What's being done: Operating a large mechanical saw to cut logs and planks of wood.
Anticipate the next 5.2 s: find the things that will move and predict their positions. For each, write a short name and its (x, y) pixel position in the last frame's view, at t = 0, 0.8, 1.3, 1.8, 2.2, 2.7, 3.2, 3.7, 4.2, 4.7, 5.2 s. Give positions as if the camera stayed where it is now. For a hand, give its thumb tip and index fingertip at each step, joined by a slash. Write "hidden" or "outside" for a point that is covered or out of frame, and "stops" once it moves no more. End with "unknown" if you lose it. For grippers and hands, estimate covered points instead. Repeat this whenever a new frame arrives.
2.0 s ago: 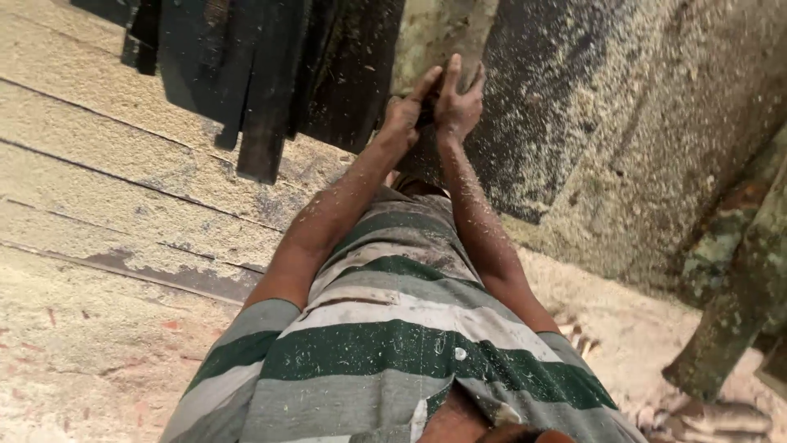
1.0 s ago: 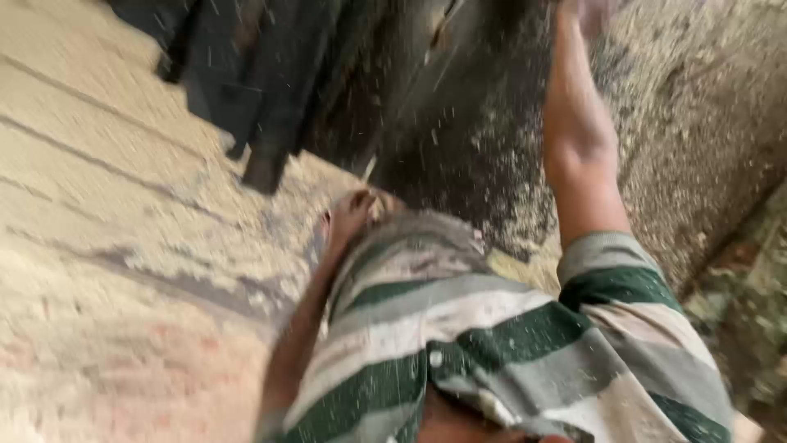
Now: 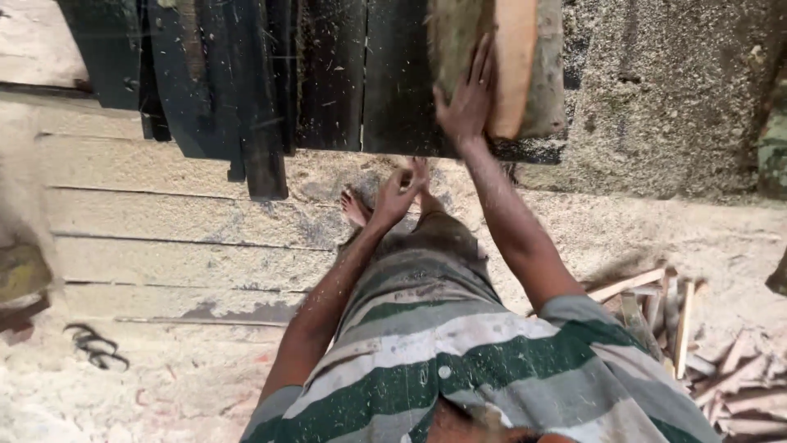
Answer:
bark-covered log piece: (457, 49) (413, 71) (405, 13) hidden hidden hidden (455, 5) (396, 61) (367, 9) outside hidden
thick log with sawn orange face: (526, 64) (526, 64) (526, 64) (526, 64) (526, 64) (526, 64) (526, 64) (526, 64) (526, 64) (530, 13) outside
long dark guide bar: (258, 105) (258, 105) (258, 105) (264, 30) (329, 49) (331, 20) stops
left hand: (422, 177)/(411, 169) (403, 140)/(396, 148) (373, 167)/(371, 169) (283, 133)/(292, 130) (353, 167)/(341, 168) (365, 181)/(361, 183) (358, 191)/(354, 191) (379, 167)/(387, 171) (377, 100)/(361, 86) (402, 83)/(359, 46) (453, 20)/(435, 1)
right hand: (433, 79)/(473, 43) (417, 97)/(433, 71) (417, 14)/outside unknown

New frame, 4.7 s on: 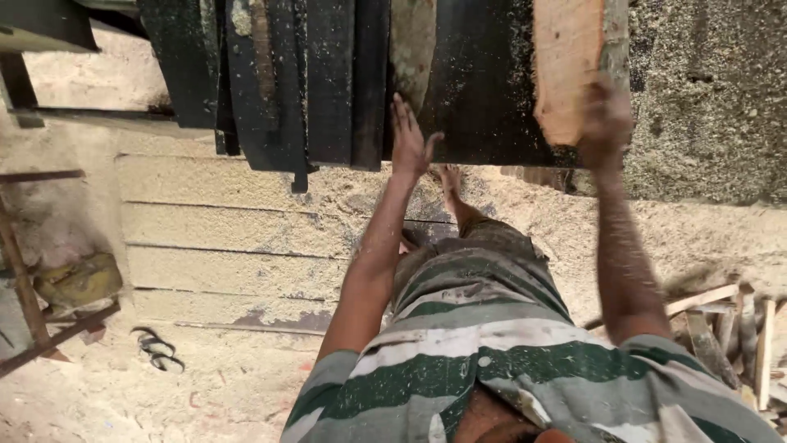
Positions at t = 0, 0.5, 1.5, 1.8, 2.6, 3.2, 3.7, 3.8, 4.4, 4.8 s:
thick log with sawn orange face: (578, 68) (591, 30) (475, 169) (512, 115) (539, 33) (528, 3) outside outside hidden hidden
long dark guide bar: (369, 84) (369, 84) (369, 84) (369, 84) (369, 84) (369, 84) (369, 84) (369, 84) (369, 84) (430, 99)
left hand: (444, 134)/(402, 101) (496, 72)/(477, 53) (445, 236)/(431, 213) (510, 218)/(453, 171) (545, 109)/(477, 77) (516, 66)/(473, 80) (488, 39)/(471, 48) (487, 27)/(473, 36) (451, 115)/(453, 115) (410, 168)/(408, 167)
right hand: (587, 86)/(587, 81) (628, 4)/(630, 11) (481, 237)/(508, 206) (505, 185)/(537, 158) (548, 74)/(570, 64) (540, 59)/(573, 39) (538, 17)/(574, 5) (539, 3)/outside unknown

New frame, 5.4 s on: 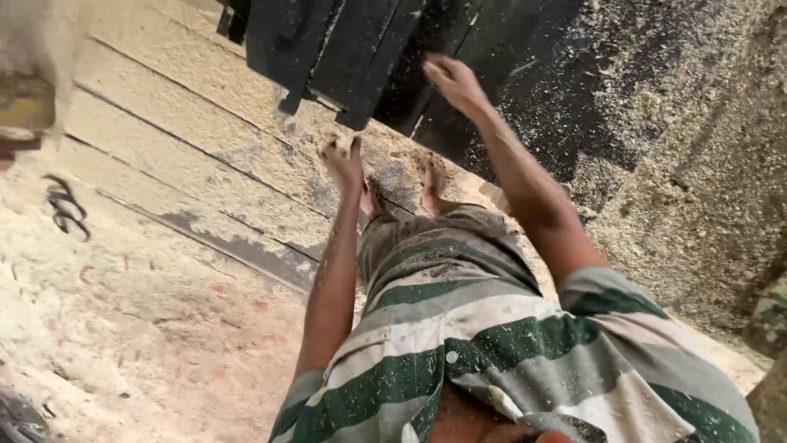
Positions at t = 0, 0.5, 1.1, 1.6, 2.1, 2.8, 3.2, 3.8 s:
thick log with sawn orange face: hidden (563, 80) (511, 82) (506, 62) (505, 53) (524, 6) outside hidden
pale bark slab: hidden hidden hidden hidden (660, 74) (660, 74) (660, 74) (592, 79)
left hand: (360, 138)/(323, 136) (403, 188)/(392, 176) (449, 173)/(448, 138) (451, 110)/(464, 74) (442, 104)/(466, 73) (490, 28)/outside outside (488, 134)/(484, 138)
right hand: (428, 65)/(431, 51) (574, 41)/(625, 23) (463, 100)/(543, 98) (479, 40)/(550, 38) (519, 87)/(521, 86) (548, 16)/(554, 13) unknown

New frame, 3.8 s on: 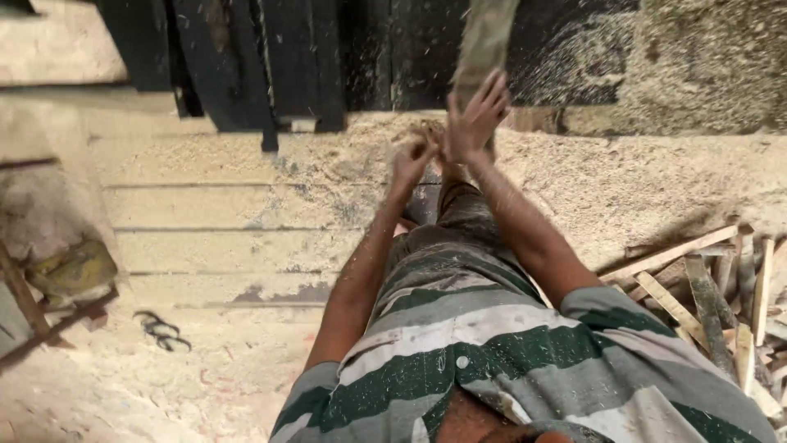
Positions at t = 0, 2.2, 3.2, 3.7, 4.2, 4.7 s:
pale bark slab: (482, 62) (358, 65) stops
left hand: (429, 144)/(430, 146) (352, 248)/(345, 246) (318, 276)/(314, 289) (323, 267)/(318, 274) (329, 275)/(324, 282) (330, 275)/(324, 282)

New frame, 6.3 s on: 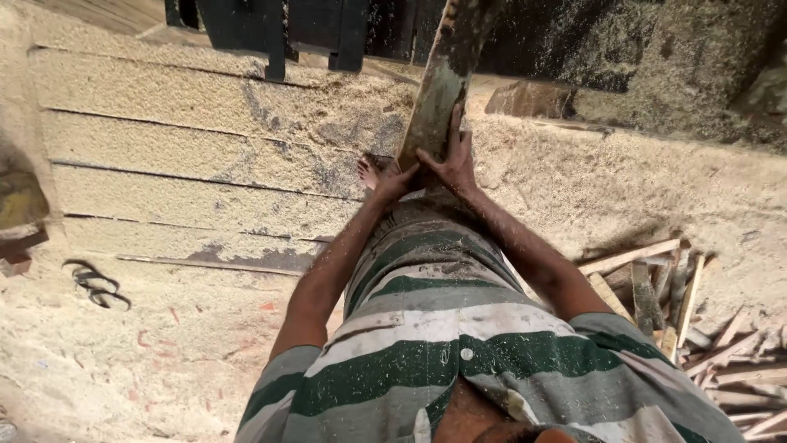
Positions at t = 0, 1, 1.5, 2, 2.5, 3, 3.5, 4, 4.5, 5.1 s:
long dark guide bar: (352, 34) (352, 34) (352, 34) (352, 34) outside outside stops
dark mottled bark slab: (445, 84) (436, 9) outside hidden hidden hidden outside (392, 2) outside outside
left hand: (419, 168)/(423, 164) (429, 67)/(430, 81) (406, 76)/(411, 94) (353, 76)/(360, 88) outside (356, 67)/(380, 74) (383, 106)/(386, 112) (368, 101)/(380, 108) (384, 137)/(388, 140) (307, 198)/(313, 197)
right hand: (415, 156)/(459, 110) (442, 20)/outside outside unknown

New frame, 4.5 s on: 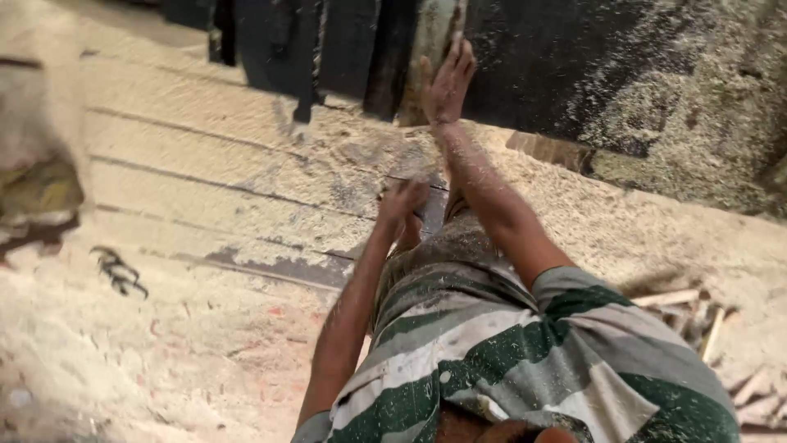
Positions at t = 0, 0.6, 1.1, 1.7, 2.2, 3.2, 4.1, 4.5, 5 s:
dark mottled bark slab: (433, 52) (420, 27) outside hidden hidden hidden hidden hidden hidden
thin wooden stick: hidden hidden hidden hidden hidden hidden (1, 188) (306, 209) (422, 198)
left hand: (416, 181)/(418, 182) (333, 226)/(337, 225) (323, 197)/(319, 195) (288, 201)/(287, 210) (206, 264)/(207, 273) outside (125, 266)/(130, 266) (254, 271)/(252, 270) (366, 232)/(360, 242)
right hand: (423, 54)/(460, 30) (410, 108)/(433, 66) (403, 69)/(431, 42) (460, 116)/(478, 93) (377, 236)/(394, 215) (184, 202)/(198, 192) (301, 264)/(308, 257) (250, 268)/(245, 248) (372, 225)/(363, 216)

